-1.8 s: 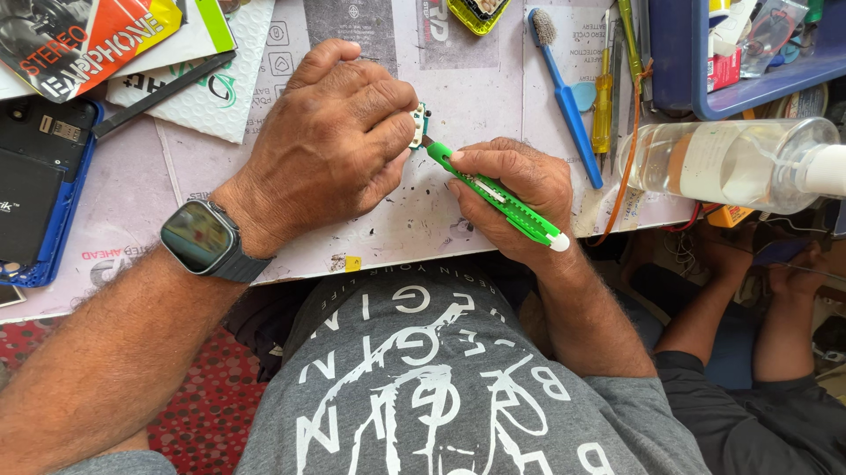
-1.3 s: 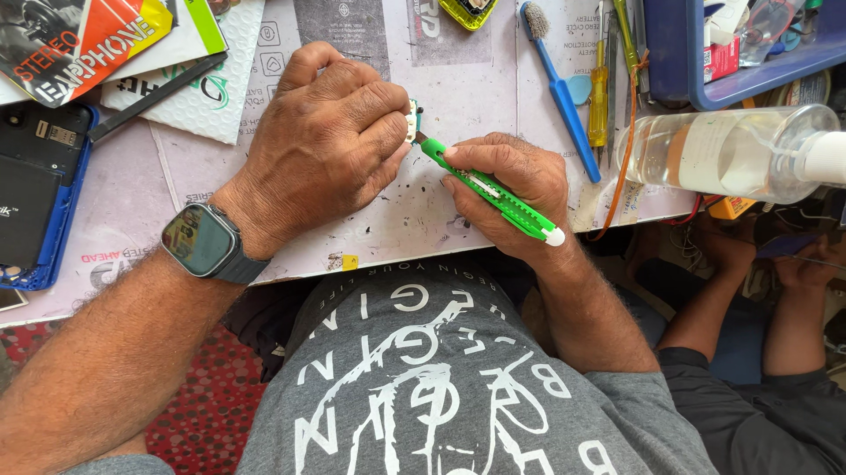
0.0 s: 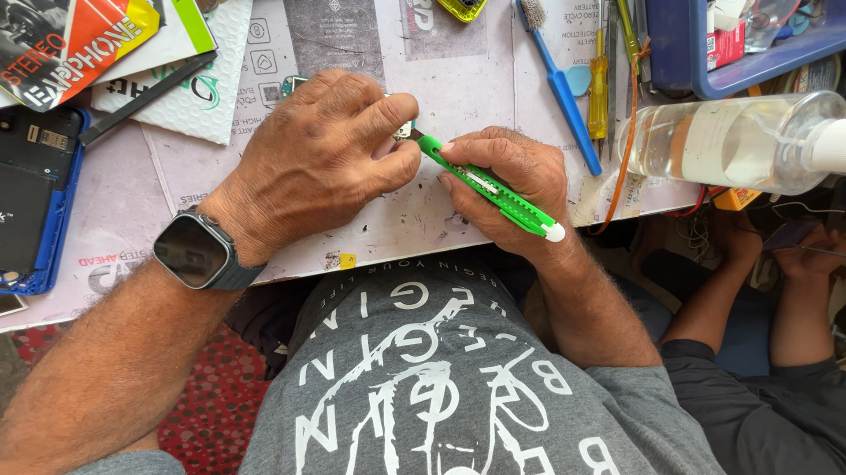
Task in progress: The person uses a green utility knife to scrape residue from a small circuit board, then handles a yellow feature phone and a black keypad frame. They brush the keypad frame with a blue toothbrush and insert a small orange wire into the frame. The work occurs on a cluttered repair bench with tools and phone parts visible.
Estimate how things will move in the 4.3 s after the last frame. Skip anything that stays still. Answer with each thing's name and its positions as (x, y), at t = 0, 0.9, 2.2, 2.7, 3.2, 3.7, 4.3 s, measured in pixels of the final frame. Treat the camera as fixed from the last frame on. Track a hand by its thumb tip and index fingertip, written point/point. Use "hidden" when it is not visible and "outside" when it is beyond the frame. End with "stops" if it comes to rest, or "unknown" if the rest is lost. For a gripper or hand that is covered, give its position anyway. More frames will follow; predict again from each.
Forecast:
left hand: (397, 152)/(401, 150) (394, 156)/(402, 140) (390, 160)/(401, 141) (387, 157)/(396, 142) stops

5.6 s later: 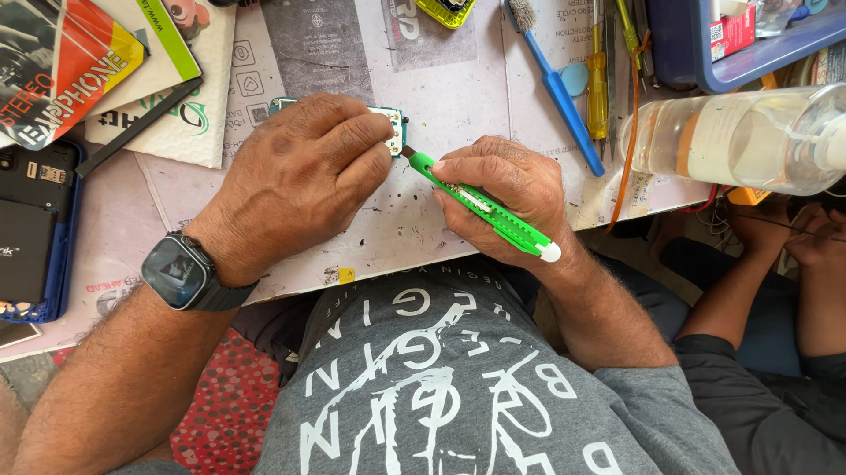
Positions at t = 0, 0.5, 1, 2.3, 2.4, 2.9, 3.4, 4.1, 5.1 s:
green utility knife: (482, 206) (483, 206) (481, 206) (518, 197) (515, 196) (469, 210) (529, 93) stops
phone circuit board with screen: (390, 129) (392, 130) (393, 130) (391, 137) (388, 138) (383, 133) (393, 138) (413, 152) (412, 157)
left hand: (370, 167)/(381, 149) (372, 169)/(388, 148) (379, 168)/(392, 146) (375, 165)/(372, 158) (378, 167)/(369, 159) (380, 165)/(381, 142) (379, 162)/(383, 127) (387, 164)/(391, 105) (386, 174)/(399, 108)
right hand: (437, 192)/(441, 169) (434, 191)/(440, 171) (434, 191)/(438, 172) (477, 172)/(490, 147) (477, 173)/(490, 150) (447, 199)/(450, 181) (515, 134)/(488, 123) (439, 170)/(433, 124) (428, 168)/(420, 143)

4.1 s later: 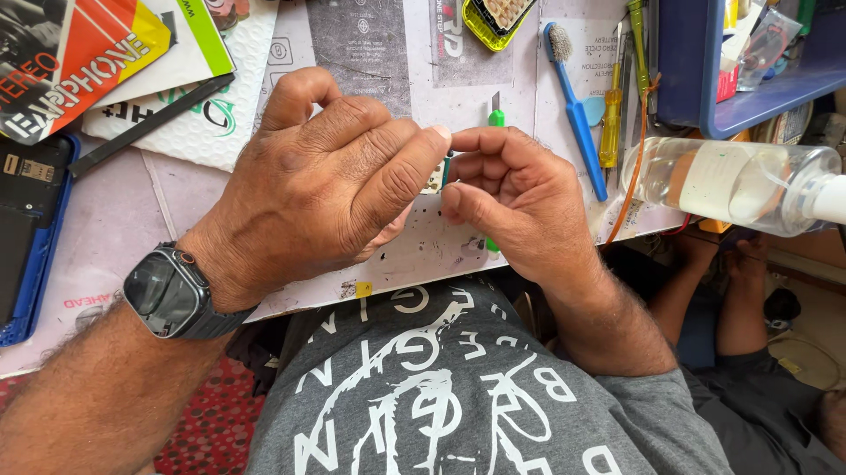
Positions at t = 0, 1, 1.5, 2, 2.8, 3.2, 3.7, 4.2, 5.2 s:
phone circuit board with screen: (438, 174) (434, 178) (426, 173) (402, 59) (408, 45) (423, 49) (451, 70) (463, 100) (438, 69)
yellow phone housing: (492, 32) (492, 32) (492, 32) (492, 32) (492, 32) (492, 32) (492, 32) (492, 32) outside
black keypad frame: (504, 11) (504, 11) (504, 11) (504, 11) (504, 11) (504, 11) (504, 11) (504, 11) outside
left hand: (416, 186)/(442, 132) (410, 195)/(447, 135) (415, 192)/(459, 124) (389, 124)/(359, 1) (418, 107)/outside (422, 120)/outside (445, 144)/(449, 25) (443, 162)/(468, 67) (418, 125)/(439, 44)
right hand: (454, 191)/(449, 144) (442, 187)/(433, 161) (437, 183)/(428, 155) (454, 148)/(457, 122) (445, 143)/(443, 102) (437, 137)/(441, 101) (484, 114)/(471, 107) (479, 135)/(469, 120) outside

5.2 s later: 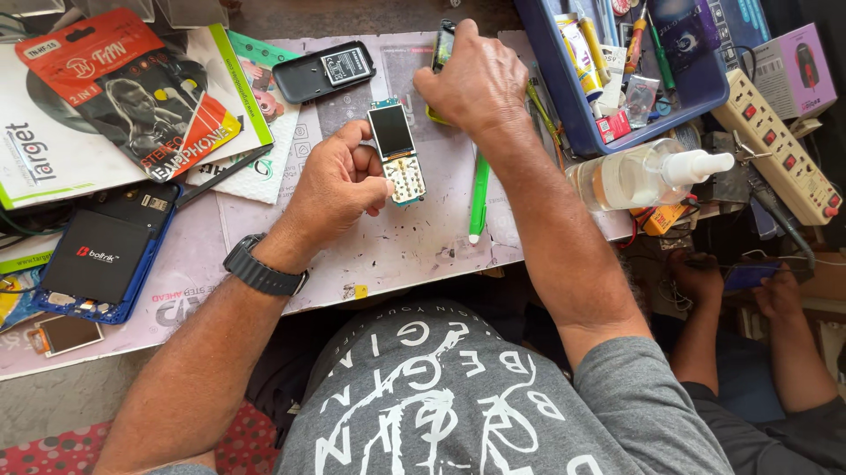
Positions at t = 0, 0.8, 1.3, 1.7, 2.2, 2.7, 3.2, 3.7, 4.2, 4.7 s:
phone circuit board with screen: (397, 152) (371, 169) (390, 189) (398, 182) (397, 183) (395, 185) (396, 187) (463, 148) (489, 162) (482, 166)
yellow phone housing: (439, 79) (431, 97) (431, 97) (431, 97) (431, 97) (431, 97) (431, 97) (431, 97) (431, 97) (448, 63)
black keypad frame: (446, 47) (400, 193) stops
left hand: (389, 185)/(396, 139) (366, 206)/(372, 153) (387, 227)/(384, 161) (394, 230)/(396, 181) (379, 217)/(393, 176) (386, 229)/(391, 182) (387, 231)/(394, 184) (364, 174)/(332, 138) (409, 182)/(347, 129) (447, 43)/(425, 6)
right hand: (427, 73)/(464, 49) (415, 179)/(418, 161) (403, 223)/(386, 197) (405, 222)/(394, 192) (411, 215)/(395, 191) (406, 216)/(392, 194) (407, 203)/(395, 191) (476, 152)/(462, 143) (501, 165)/(488, 157) (494, 174)/(480, 149)

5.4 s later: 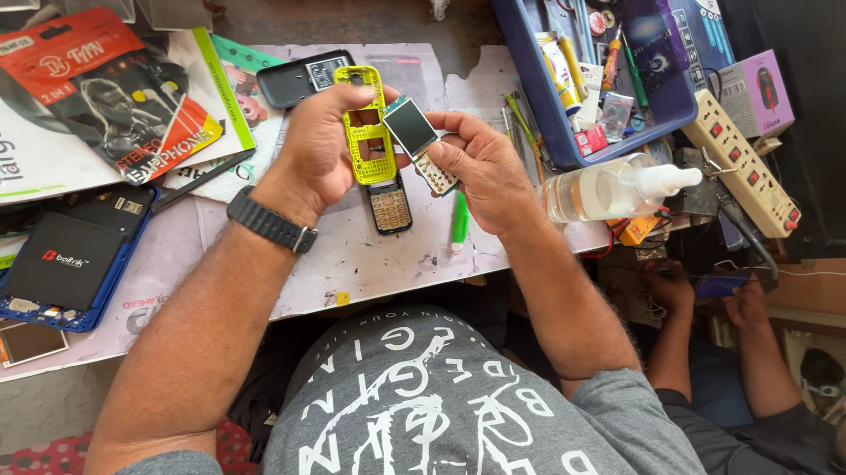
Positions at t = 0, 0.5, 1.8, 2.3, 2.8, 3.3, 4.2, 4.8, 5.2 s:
phone circuit board with screen: (422, 146) (424, 142) (390, 114) (375, 120) (372, 121) (376, 126) (388, 127) (404, 122) (403, 136)
yellow phone housing: (366, 125) (369, 130) (377, 110) (371, 117) (369, 118) (373, 123) (385, 124) (402, 119) (403, 133)
left hand: (364, 93)/(386, 96) (350, 75)/(385, 97) (333, 68)/(398, 69) (365, 87)/(386, 71) (356, 86)/(382, 72) (327, 72)/(387, 81) (330, 76)/(386, 88) (396, 125)/(404, 100) (393, 130)/(390, 90)
right hand: (428, 145)/(416, 117) (421, 164)/(431, 111) (376, 146)/(388, 99) (446, 135)/(438, 119) (415, 147)/(401, 152) (413, 153)/(400, 150) (419, 151)/(409, 139) (435, 142)/(425, 125) (433, 148)/(420, 133)

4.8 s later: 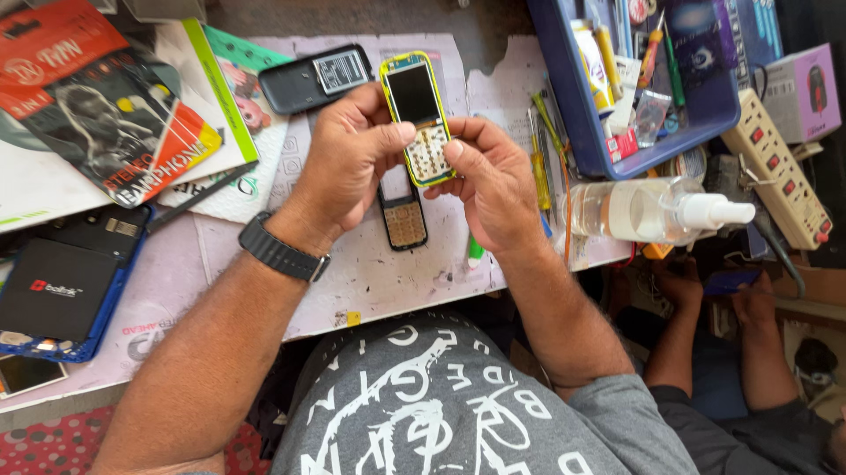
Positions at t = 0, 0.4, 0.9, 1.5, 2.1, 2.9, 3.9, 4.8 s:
phone circuit board with screen: (419, 120) (417, 135) (417, 133) (449, 157) hidden hidden (437, 148) (427, 148)
yellow phone housing: (418, 119) (417, 135) (417, 133) (447, 157) (490, 201) (497, 210) (437, 148) (427, 148)
left hand: (411, 126)/(420, 95) (407, 130)/(402, 78) (406, 144)/(413, 79) (437, 179)/(445, 107) (487, 227)/(505, 158) (495, 230)/(506, 170) (421, 139)/(435, 101) (412, 133)/(426, 105)
right hand: (453, 144)/(441, 122) (451, 153)/(436, 132) (436, 175)/(445, 119) (467, 167)/(454, 147) (501, 186)/(476, 178) (507, 182)/(480, 183) (466, 158)/(451, 138) (464, 163)/(442, 140)

